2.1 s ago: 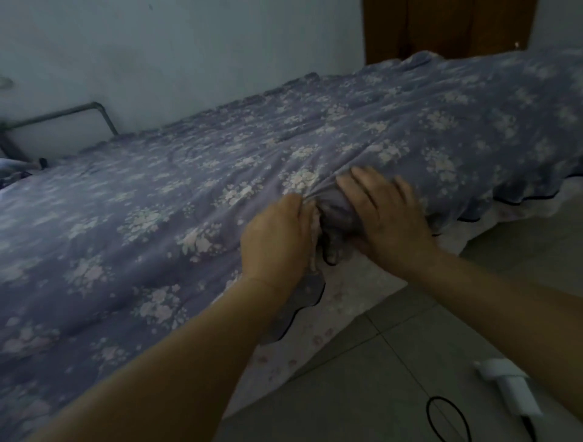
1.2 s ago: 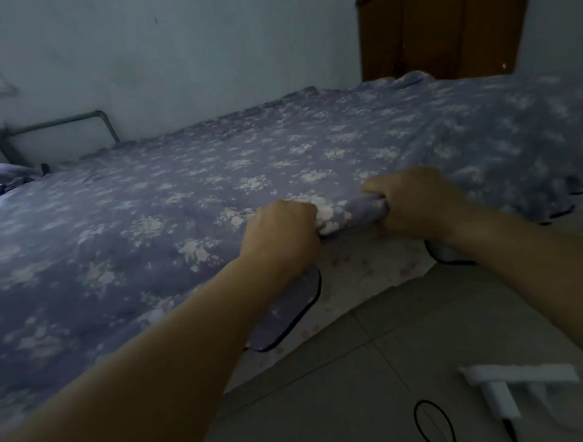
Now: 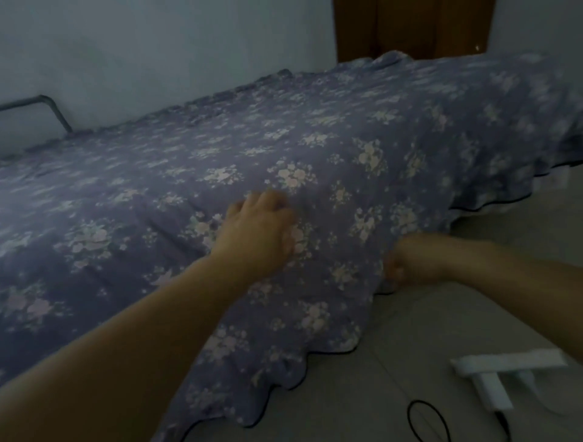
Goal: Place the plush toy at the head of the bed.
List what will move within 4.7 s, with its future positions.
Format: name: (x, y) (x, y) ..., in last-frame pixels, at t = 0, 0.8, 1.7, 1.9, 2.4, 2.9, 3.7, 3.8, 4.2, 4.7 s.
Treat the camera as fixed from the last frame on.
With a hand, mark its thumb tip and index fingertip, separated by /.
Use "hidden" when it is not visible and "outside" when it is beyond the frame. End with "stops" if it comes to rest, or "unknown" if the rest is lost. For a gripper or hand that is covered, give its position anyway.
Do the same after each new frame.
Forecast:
purple floral bed sheet: (232, 187) (342, 106) (342, 106) (342, 106) (342, 106) (364, 130) (412, 128) (422, 121) (458, 108) (458, 108)
left hand: (296, 230)/(296, 211) (304, 206)/(295, 164) (415, 111)/(402, 101) (416, 110)/(403, 101) (415, 112)/(401, 102) (405, 113)/(385, 106) (544, 193)/(507, 154) (529, 181)/(511, 158) (543, 94)/(555, 114) (524, 164)/(519, 168)
right hand: (389, 279)/(384, 274) (341, 148)/(320, 141) (472, 97)/(455, 96) (526, 88)/(519, 83) (556, 129)/(547, 129) (516, 139)/(509, 154) outside/(569, 128) outside outside/(563, 101) (520, 172)/(511, 179)

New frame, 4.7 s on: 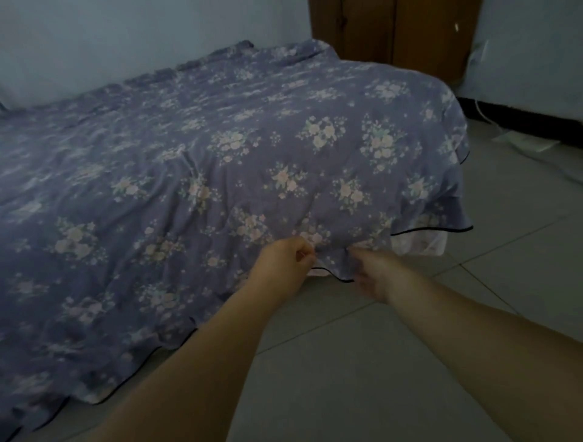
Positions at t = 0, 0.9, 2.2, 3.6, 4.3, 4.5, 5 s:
purple floral bed sheet: (196, 187) (199, 187) (163, 163) (212, 159) (220, 183) (212, 179) (227, 164)
left hand: (309, 253)/(312, 255) (346, 276)/(329, 215) (269, 158)/(265, 163) (390, 142)/(390, 139) (416, 264)/(412, 249) (367, 259)/(376, 241) (256, 156)/(246, 139)
right hand: (344, 246)/(347, 247) (347, 220)/(341, 222) (333, 154)/(336, 129) (477, 102)/(470, 107) (476, 208)/(461, 207) (435, 247)/(423, 230) (278, 129)/(277, 118)

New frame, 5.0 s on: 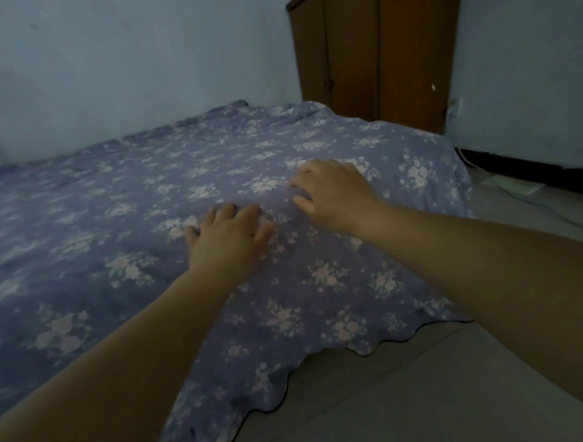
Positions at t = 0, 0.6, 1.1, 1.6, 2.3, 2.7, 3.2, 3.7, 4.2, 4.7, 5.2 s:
purple floral bed sheet: (205, 223) (205, 223) (205, 223) (243, 202) (271, 110) (258, 88) (226, 93) (217, 111) (230, 102) (220, 102) (208, 109)
left hand: (269, 221)/(255, 201) (346, 224)/(317, 166) (344, 219)/(312, 172) (359, 187)/(310, 174) (370, 118)/(354, 130) (350, 97)/(332, 110) (303, 99)/(291, 107) (304, 109)/(286, 121) (303, 118)/(300, 128) (270, 104)/(267, 110) (249, 107)/(248, 112)
right hand: (291, 191)/(287, 180) (327, 179)/(334, 173) (353, 169)/(344, 170) (409, 134)/(410, 141) (389, 122)/(404, 130) (361, 86)/(363, 95) (295, 96)/(293, 102) (270, 118)/(274, 122) (289, 107)/(292, 100) (268, 108)/(272, 107) (259, 114)/(260, 115)

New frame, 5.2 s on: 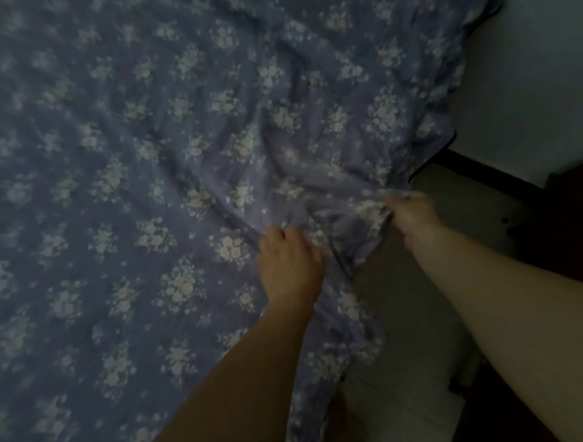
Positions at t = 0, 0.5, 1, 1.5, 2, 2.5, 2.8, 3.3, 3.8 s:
purple floral bed sheet: (187, 187) (226, 145) (232, 94) (272, 49) (253, 45) (272, 11) (271, 14) (261, 41) (236, 50)
left hand: (306, 239)/(297, 240) (327, 222)/(316, 223) (374, 176)/(355, 179) (362, 119)/(351, 115) (396, 124)/(382, 105) (403, 124)/(385, 99) (401, 124)/(382, 99) (403, 125)/(384, 98) (415, 147)/(399, 135)
right hand: (380, 196)/(382, 200) (438, 140)/(459, 156) (418, 87)/(426, 93) (461, 6)/(471, 19) outside/(439, 1) outside outside (383, 45)/(378, 23) (422, 98)/(415, 99)

